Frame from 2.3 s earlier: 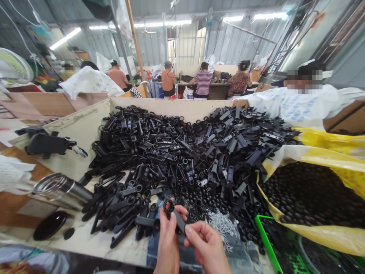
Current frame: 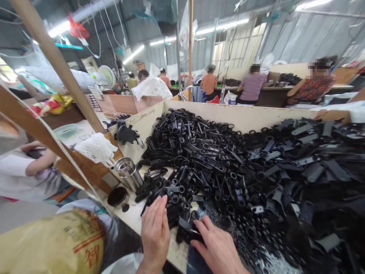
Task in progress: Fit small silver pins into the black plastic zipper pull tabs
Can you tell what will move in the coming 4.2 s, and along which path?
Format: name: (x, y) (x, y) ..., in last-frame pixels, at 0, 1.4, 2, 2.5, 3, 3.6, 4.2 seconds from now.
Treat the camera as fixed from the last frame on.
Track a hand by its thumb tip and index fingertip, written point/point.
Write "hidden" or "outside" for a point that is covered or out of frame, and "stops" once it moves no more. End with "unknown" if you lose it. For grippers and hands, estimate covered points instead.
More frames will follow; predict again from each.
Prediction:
black plastic pull tab with ring end: (172, 227) (172, 227) (172, 227) (172, 227) (172, 227) (124, 212) (152, 191)
thin silver pin: hidden hidden hidden hidden (174, 184) (182, 184) (182, 183)
left hand: (166, 210)/(166, 197) (181, 211)/(184, 195) (179, 209)/(182, 194) (196, 225)/(193, 206) (184, 218)/(183, 197) (122, 221)/(121, 213) (149, 196)/(151, 190)
right hand: (198, 239)/(192, 225) (185, 169)/(186, 171) (203, 169)/(202, 169) (184, 182)/(187, 181) (178, 183)/(176, 186) (185, 181)/(180, 188) (184, 188)/(184, 186)

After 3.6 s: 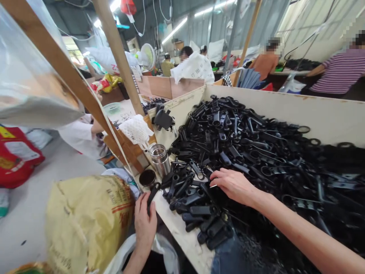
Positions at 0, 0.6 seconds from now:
black plastic pull tab with ring end: (152, 195) (188, 187)
left hand: (150, 201)/(149, 193) (178, 190)/(180, 183)
right hand: (217, 183)/(210, 188) (216, 192)/(216, 189)

